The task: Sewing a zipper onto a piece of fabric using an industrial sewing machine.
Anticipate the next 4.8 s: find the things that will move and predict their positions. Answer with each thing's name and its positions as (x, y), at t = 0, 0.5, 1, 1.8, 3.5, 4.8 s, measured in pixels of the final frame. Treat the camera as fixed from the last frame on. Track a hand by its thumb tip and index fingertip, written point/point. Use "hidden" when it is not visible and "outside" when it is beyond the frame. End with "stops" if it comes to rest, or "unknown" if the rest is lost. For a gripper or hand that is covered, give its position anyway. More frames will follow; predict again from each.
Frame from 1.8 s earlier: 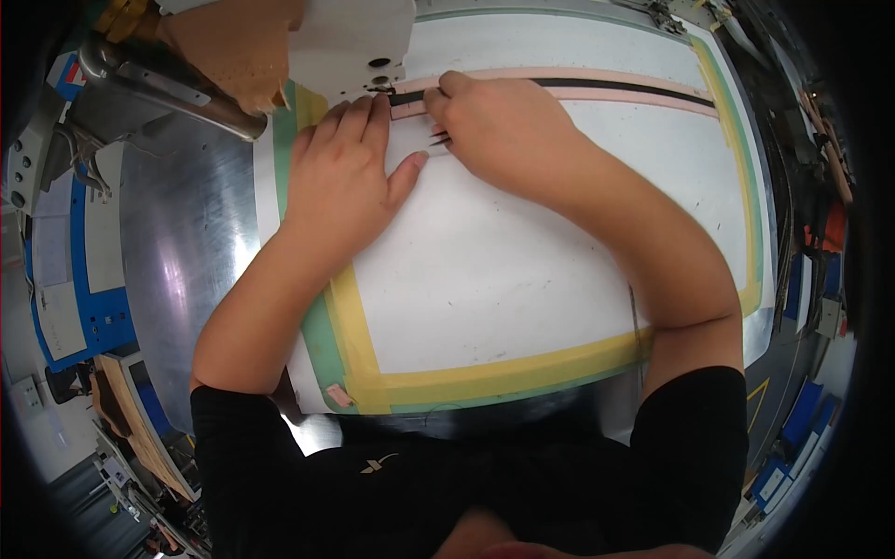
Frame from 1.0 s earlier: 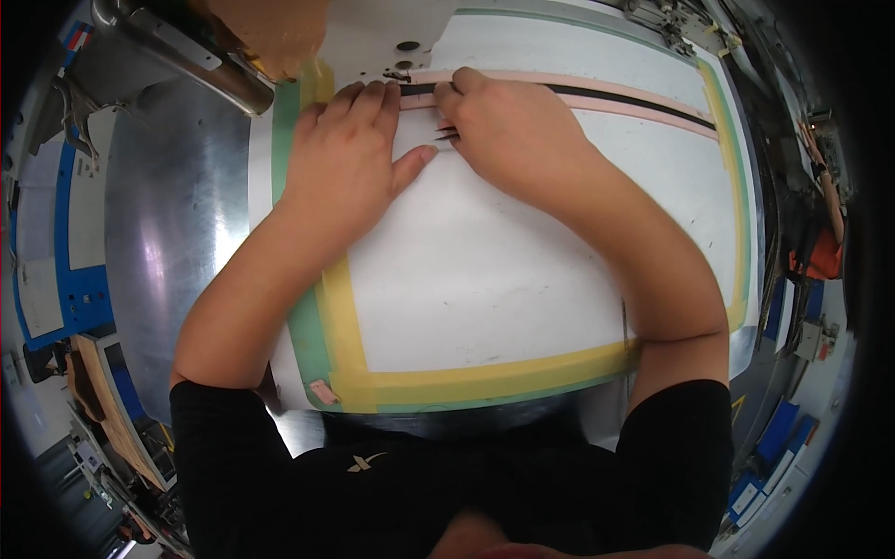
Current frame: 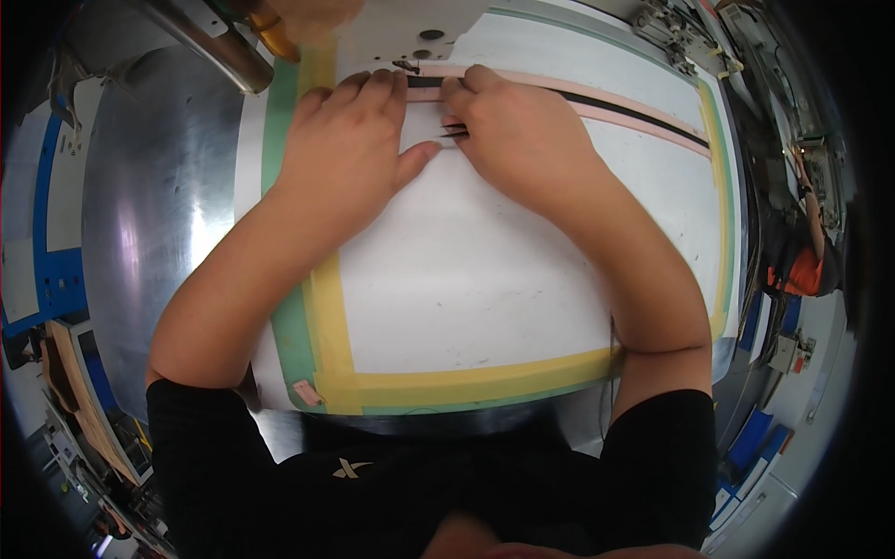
black strap with metal clasp: (573, 96) (573, 95) (581, 98) (586, 97) (503, 82) (395, 67)
black thread snips on a cord: (457, 130) (453, 129) (453, 120) (515, 116) (605, 132) (583, 119)
left hand: (420, 146)/(397, 77) (424, 144)/(398, 76) (434, 139)/(418, 80) (481, 136)/(456, 78) (559, 147)/(535, 87) (557, 137)/(530, 80)
right hand: (475, 123)/(468, 111) (472, 123)/(467, 112) (469, 122)/(463, 106) (537, 120)/(525, 104) (622, 140)/(599, 108) (604, 127)/(577, 96)

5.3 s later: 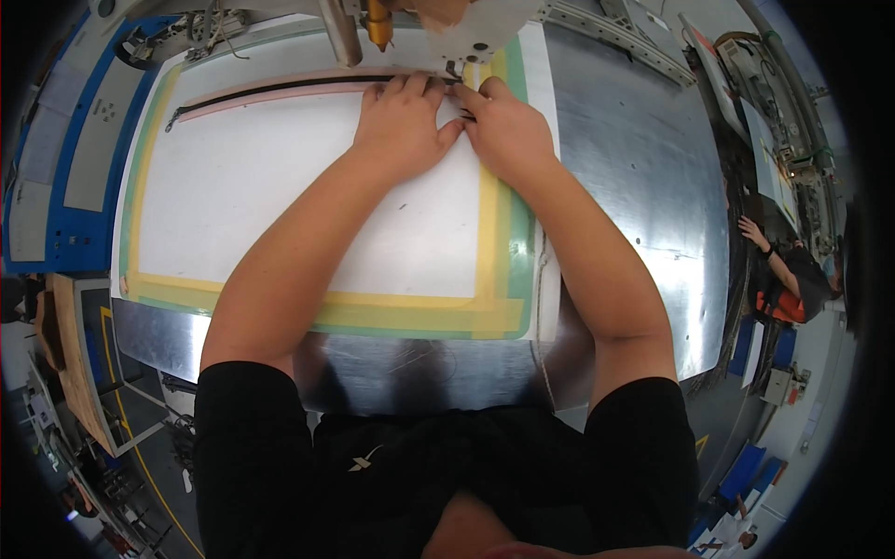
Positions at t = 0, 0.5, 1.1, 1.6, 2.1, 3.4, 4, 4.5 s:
black strap with metal clasp: (310, 81) (312, 82) (352, 78) (348, 78) (346, 78) (352, 78) stops
black thread snips on a cord: (467, 116) (461, 114) (517, 118) (502, 99) (504, 83) (512, 47) (524, 43) (528, 54)
left hand: (452, 124)/(438, 86) (375, 116)/(359, 83) (312, 112)/(290, 86) (314, 109)/(286, 86) (320, 110)/(291, 87) (313, 109)/(286, 80) stops
right hand: (472, 121)/(460, 94) (473, 119)/(458, 88) (524, 122)/(510, 95) (504, 110)/(506, 91) (505, 92)/(507, 75) (486, 64)/(518, 51) (489, 73)/(529, 66) (500, 77)/(538, 63)

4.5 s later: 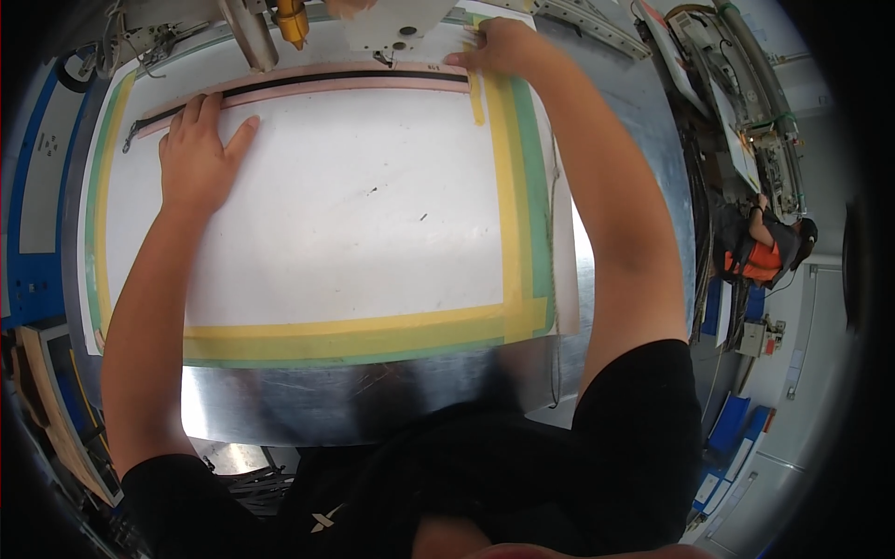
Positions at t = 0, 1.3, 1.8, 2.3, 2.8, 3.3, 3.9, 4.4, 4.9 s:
black strap with metal clasp: (291, 80) (276, 80) (281, 79) (356, 73) (435, 74) (518, 87) stops
black thread snips on a cord: (480, 36) (456, 106) (447, 105) (531, 116) (581, 121) (449, 100) (448, 112) (427, 107) (429, 105)
left hand: (246, 121)/(215, 94) (251, 120)/(217, 95) (244, 117)/(207, 102) (293, 127)/(258, 88) (322, 133)/(302, 82) (415, 132)/(397, 73) (377, 115)/(361, 67) (393, 118)/(371, 69) (395, 117)/(368, 69)
right hand: (450, 63)/(490, 45) (468, 108)/(448, 82) (463, 107)/(446, 83) (536, 117)/(522, 93) (583, 126)/(580, 108) (471, 106)/(469, 99) (467, 114)/(464, 90) (450, 106)/(425, 81) (450, 105)/(430, 81)

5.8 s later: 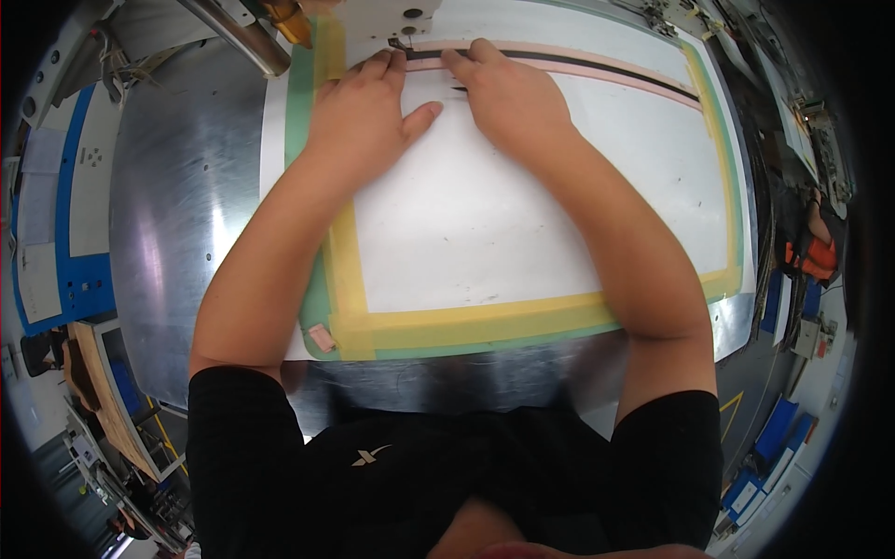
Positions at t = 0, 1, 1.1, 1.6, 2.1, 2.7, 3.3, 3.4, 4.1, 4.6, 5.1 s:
black strap with metal clasp: (554, 57) (554, 57) (558, 56) (545, 53) (522, 50) (484, 46) (482, 44) (483, 44) (432, 46) (420, 48) (419, 46)
black thread snips on a cord: (461, 88) (458, 83) (459, 82) (482, 76) (475, 79) (495, 78) (540, 82) (538, 83) (567, 86) (575, 85) (591, 87)
left hand: (429, 105)/(394, 56) (432, 102)/(397, 52) (434, 102)/(396, 50) (418, 100)/(389, 57) (440, 102)/(408, 51) (470, 99)/(435, 42) (500, 104)/(461, 44) (510, 106)/(472, 45) (509, 108)/(472, 43) (530, 111)/(492, 47) (568, 113)/(530, 49)
right hand: (484, 85)/(454, 60) (479, 85)/(460, 64) (479, 82)/(453, 61) (504, 78)/(483, 60) (496, 81)/(478, 59) (517, 80)/(494, 56) (564, 85)/(534, 55) (561, 86)/(531, 56) (592, 89)/(563, 59) (598, 88)/(570, 62) (611, 92)/(583, 67)

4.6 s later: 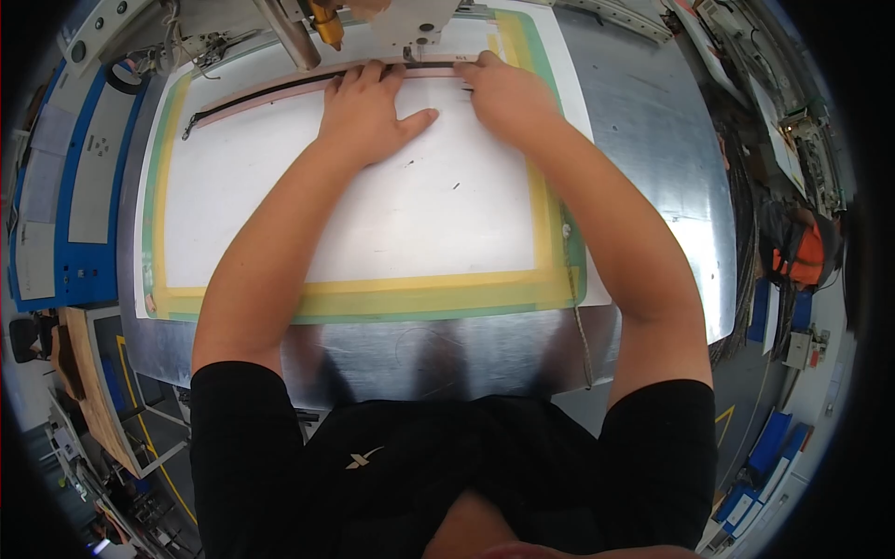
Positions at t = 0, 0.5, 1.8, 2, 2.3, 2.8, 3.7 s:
black strap with metal clasp: (336, 74) (333, 73) (307, 83) (293, 87) (298, 140) (295, 210) (299, 219)
black thread snips on a cord: (470, 89) (487, 90) (490, 96) (487, 98) (494, 102) (468, 88) (536, 117)
left hand: (425, 115)/(396, 67) (460, 113)/(428, 65) (181, 108)/(176, 116) (161, 108)/(167, 114) (158, 246)/(171, 249) (180, 349)/(197, 353) (278, 263)/(254, 240)
right hand: (488, 88)/(467, 70) (505, 91)/(482, 73) (495, 106)/(495, 89) (492, 106)/(491, 89) (497, 108)/(497, 89) (485, 101)/(473, 85) (538, 125)/(531, 104)

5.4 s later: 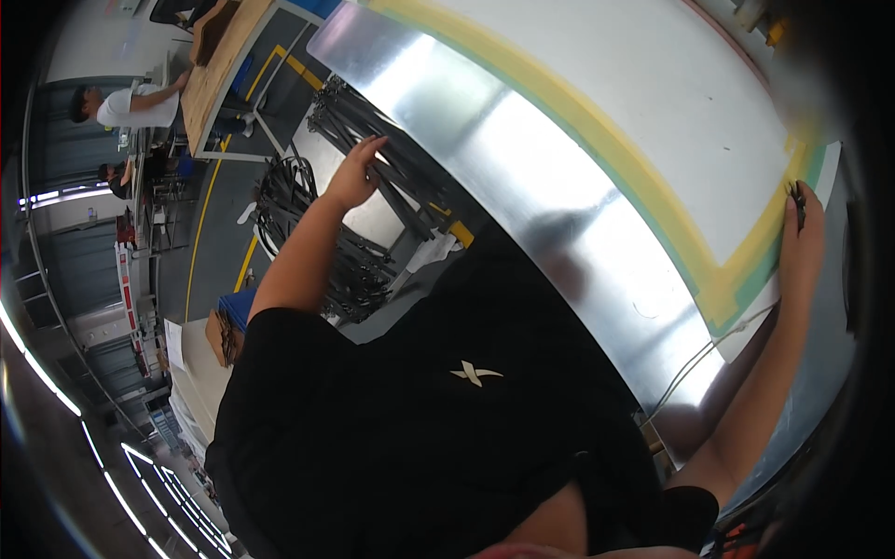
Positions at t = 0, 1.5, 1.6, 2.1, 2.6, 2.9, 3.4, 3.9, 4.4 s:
black strap with metal clasp: hidden (703, 19) (801, 157) (795, 263) (742, 297) (759, 283) (788, 235) (810, 279) (835, 241)
black thread snips on a cord: (799, 201) (826, 244) (833, 257) hidden (786, 441) (788, 434) (809, 302) (766, 204) (788, 174)
left hand: (376, 171)/(380, 144) (644, 5)/outside (743, 132)/(717, 91) (629, 153)/(613, 159) (544, 145)/(534, 150) (568, 135)/(565, 138) (707, 156)/(697, 149) (763, 172)/(754, 166) (764, 122)/(759, 117)
right hand: (797, 201)/(802, 184) (792, 206)/(784, 111) (810, 218)/(774, 141) unknown

